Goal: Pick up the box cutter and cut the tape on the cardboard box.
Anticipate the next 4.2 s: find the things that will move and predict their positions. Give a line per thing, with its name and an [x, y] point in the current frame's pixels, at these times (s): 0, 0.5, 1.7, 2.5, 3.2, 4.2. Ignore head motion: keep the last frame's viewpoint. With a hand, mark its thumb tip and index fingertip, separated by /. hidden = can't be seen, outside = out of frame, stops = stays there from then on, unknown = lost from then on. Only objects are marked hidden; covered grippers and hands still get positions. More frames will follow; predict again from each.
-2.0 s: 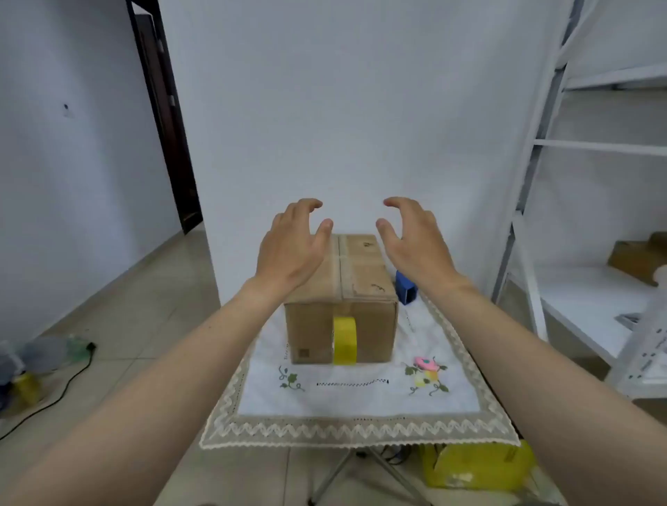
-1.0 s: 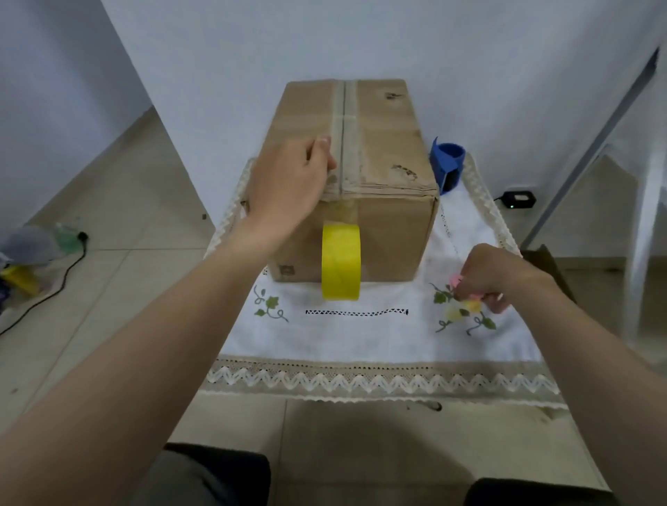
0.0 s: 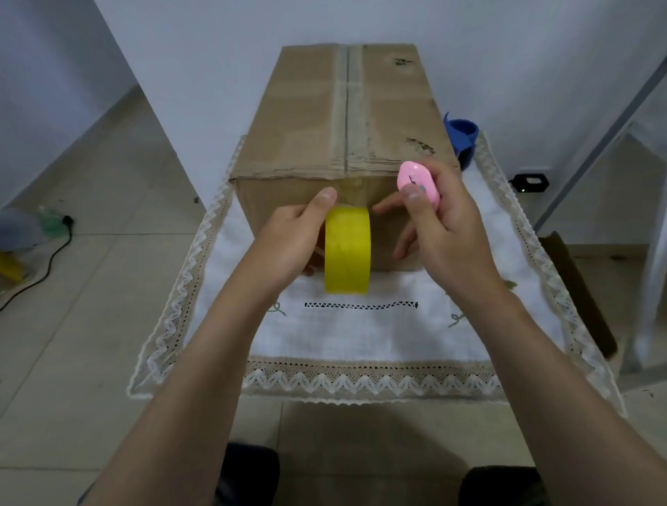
pink box cutter: [418, 185] [431, 168] [420, 185] [419, 188] [421, 187] [399, 224]
yellow tape roll: [347, 249] [343, 249] [348, 265] [346, 272] [342, 278] [345, 278]
left hand: [332, 185]/[336, 237] [347, 208]/[362, 237] [344, 217]/[366, 249] [343, 225]/[362, 256] [344, 234]/[357, 256] [342, 236]/[343, 222]
right hand: [410, 181]/[403, 168] [423, 165]/[413, 149] [413, 179]/[405, 162] [412, 179]/[404, 163] [415, 186]/[404, 162] [385, 213]/[380, 207]

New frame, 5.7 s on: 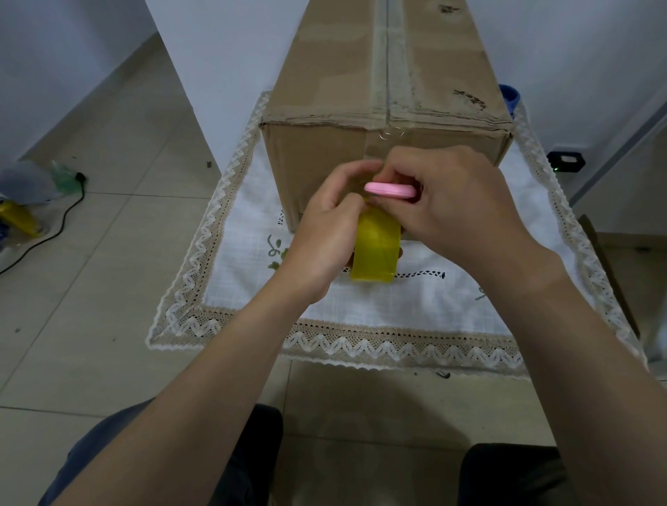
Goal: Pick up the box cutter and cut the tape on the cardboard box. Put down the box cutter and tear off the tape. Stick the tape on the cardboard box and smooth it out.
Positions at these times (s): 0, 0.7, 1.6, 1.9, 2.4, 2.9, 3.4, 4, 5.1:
pink box cutter: [392, 190] [390, 187] [423, 188] [455, 213] [482, 266] [488, 267] [497, 267] stops
yellow tape roll: [376, 244] [377, 242] [381, 240] [385, 242] [406, 249] [400, 243] [461, 230] [531, 206] [528, 216]
left hand: [353, 204]/[391, 162] [354, 204]/[390, 159] [357, 207]/[389, 160] [355, 212]/[383, 168] [372, 214]/[386, 168] [369, 205]/[392, 165] [372, 174]/[395, 167] [378, 161]/[392, 171] [373, 172]/[384, 183]
right hand: [366, 185]/[381, 190] [368, 183]/[382, 184] [400, 187]/[414, 189] [442, 211]/[456, 226] [477, 262]/[506, 238] [407, 194]/[411, 246] [455, 192]/[473, 213] [510, 211]/[520, 220] [392, 165]/[403, 191]

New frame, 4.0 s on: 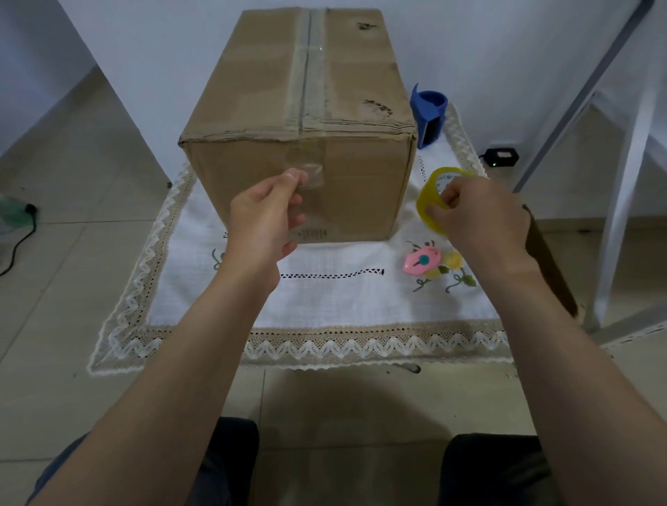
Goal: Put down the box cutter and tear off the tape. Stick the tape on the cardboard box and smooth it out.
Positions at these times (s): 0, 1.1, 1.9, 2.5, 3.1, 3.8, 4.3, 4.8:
yellow tape roll: [446, 200] [428, 212] stops
left hand: [298, 170]/[313, 178] [296, 181]/[305, 190] [296, 180]/[300, 186] [298, 172]/[304, 181] [300, 172]/[302, 183] [285, 190]/[284, 227] [297, 133]/[297, 107] [304, 150]/[290, 112]
right hand: [435, 207]/[445, 214] [312, 172]/[321, 196] [312, 175]/[313, 196] [311, 166]/[311, 189] [285, 122]/[298, 113] [283, 174]/[301, 130] [303, 124]/[311, 112] [303, 159]/[314, 122]

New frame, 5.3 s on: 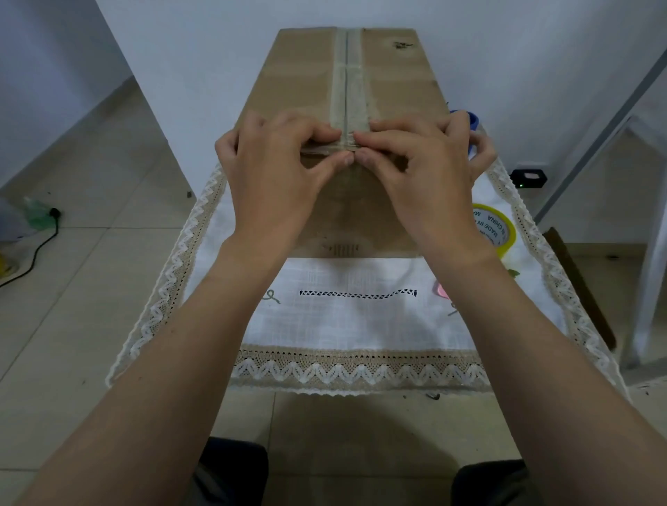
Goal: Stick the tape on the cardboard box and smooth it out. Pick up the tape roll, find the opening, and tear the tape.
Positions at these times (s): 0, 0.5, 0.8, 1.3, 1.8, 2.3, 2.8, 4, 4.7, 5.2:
left hand: [355, 145]/[334, 131] [356, 182]/[332, 131] [352, 194]/[330, 130] [338, 155]/[321, 117] [342, 166]/[319, 116] [344, 197]/[316, 127] [345, 141]/[324, 126] [349, 189]/[323, 124] [393, 207]/[390, 159] [422, 226]/[425, 226]
right hand: [360, 140]/[358, 133] [353, 173]/[362, 135] [354, 198]/[366, 134] [347, 142]/[367, 146] [345, 159]/[371, 148] [341, 193]/[372, 144] [349, 135]/[372, 135] [347, 185]/[378, 144] [454, 214]/[447, 173] [488, 253]/[477, 232]

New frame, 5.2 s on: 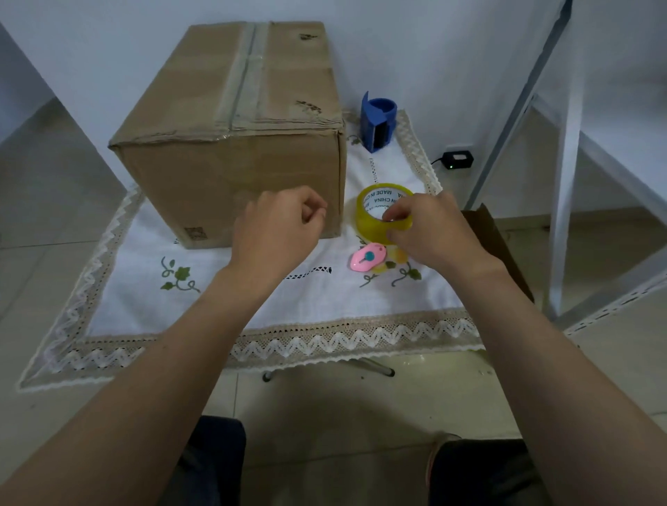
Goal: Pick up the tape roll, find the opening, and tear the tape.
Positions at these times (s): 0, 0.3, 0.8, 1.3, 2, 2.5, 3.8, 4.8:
yellow tape roll: [385, 212] [386, 210] [385, 126] [269, 201] [273, 253] [261, 248] [263, 240] [275, 249]
left hand: [320, 206]/[326, 207] [334, 213]/[340, 222] [340, 168]/[348, 161] [280, 193]/[288, 202] [293, 255]/[282, 263] [284, 241]/[281, 249] [297, 248]/[287, 250] [312, 251]/[290, 264]
right hand: [392, 227]/[384, 210] [383, 223]/[380, 213] [394, 145]/[394, 139] [302, 212]/[305, 215] [305, 233]/[306, 237] [295, 236]/[296, 232] [306, 237]/[313, 235] [314, 239]/[315, 242]

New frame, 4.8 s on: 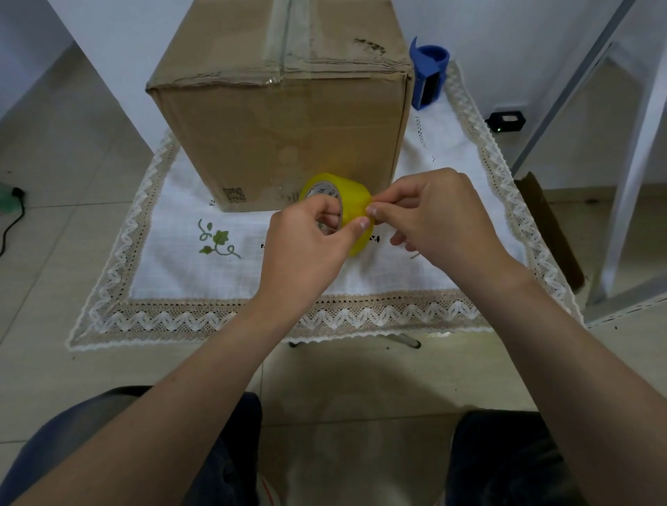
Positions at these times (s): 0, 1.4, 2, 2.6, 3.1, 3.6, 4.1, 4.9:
left hand: [367, 217]/[343, 231] [368, 215]/[351, 221] [376, 227]/[362, 225] [363, 217]/[353, 218] [374, 226]/[359, 226] [365, 221]/[351, 224] [372, 223]/[359, 224] [363, 215]/[349, 220]
right hand: [368, 205]/[370, 208] [374, 201]/[380, 199] [390, 211]/[388, 216] [389, 198]/[388, 195] [389, 206]/[389, 215] [398, 204]/[394, 211] [385, 206]/[385, 214] [385, 191]/[386, 191]

